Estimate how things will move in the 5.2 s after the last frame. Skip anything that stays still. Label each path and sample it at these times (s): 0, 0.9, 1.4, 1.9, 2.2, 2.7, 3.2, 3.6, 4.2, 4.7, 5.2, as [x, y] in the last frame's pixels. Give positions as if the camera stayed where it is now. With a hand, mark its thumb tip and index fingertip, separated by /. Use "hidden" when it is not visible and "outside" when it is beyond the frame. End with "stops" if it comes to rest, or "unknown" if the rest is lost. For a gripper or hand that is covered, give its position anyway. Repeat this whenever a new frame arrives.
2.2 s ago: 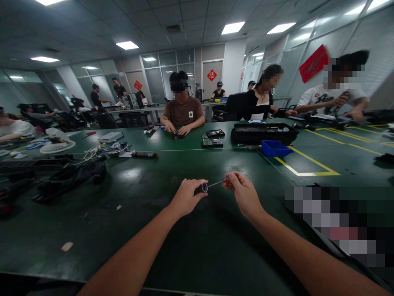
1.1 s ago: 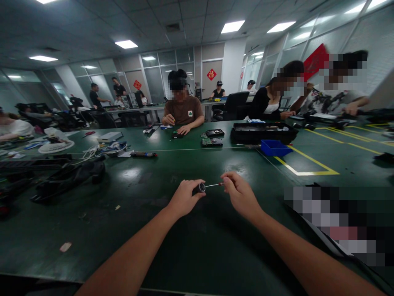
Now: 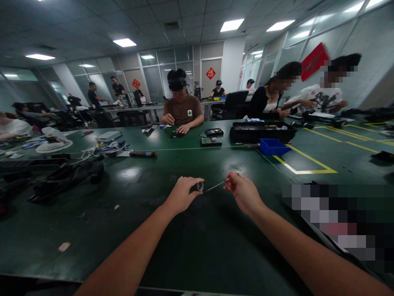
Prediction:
right hand: [229, 170]/[227, 177] [223, 173]/[220, 177] [223, 173]/[220, 178] [224, 176]/[220, 177] [223, 175]/[220, 176] [227, 171]/[224, 177] [224, 173]/[220, 177] [225, 172]/[222, 176] [221, 175]/[221, 184] [221, 176]/[220, 176] [225, 172]/[223, 177]

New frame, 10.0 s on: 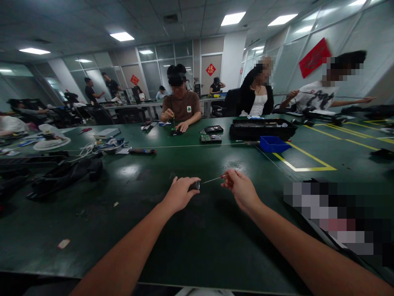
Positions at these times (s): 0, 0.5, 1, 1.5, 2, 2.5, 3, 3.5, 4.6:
small red-handled screwdriver: [219, 178] [219, 178] [217, 177] [217, 178] [215, 176] [219, 176] [216, 177] [217, 177] [222, 168]
right hand: [226, 167]/[225, 174] [225, 169]/[221, 175] [223, 169]/[221, 176] [222, 171]/[220, 178] [222, 171]/[220, 171] [226, 167]/[224, 172] [220, 172]/[219, 178] [222, 171]/[221, 172] [228, 167]/[226, 165]

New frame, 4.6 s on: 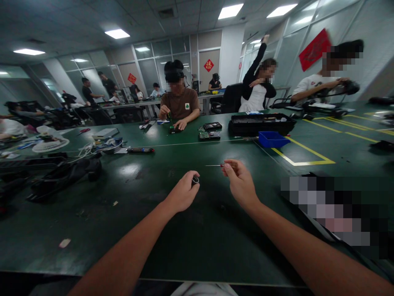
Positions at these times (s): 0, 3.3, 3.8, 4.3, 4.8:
small black cylindrical device with silver rim: [195, 181] hidden hidden [71, 178] [187, 172]
small red-handled screwdriver: [220, 165] [215, 172] [215, 172] [214, 173] [215, 184]
right hand: [225, 164]/[223, 162] [219, 167]/[217, 169] [219, 168]/[217, 169] [217, 169]/[216, 170] [216, 170]/[219, 180]

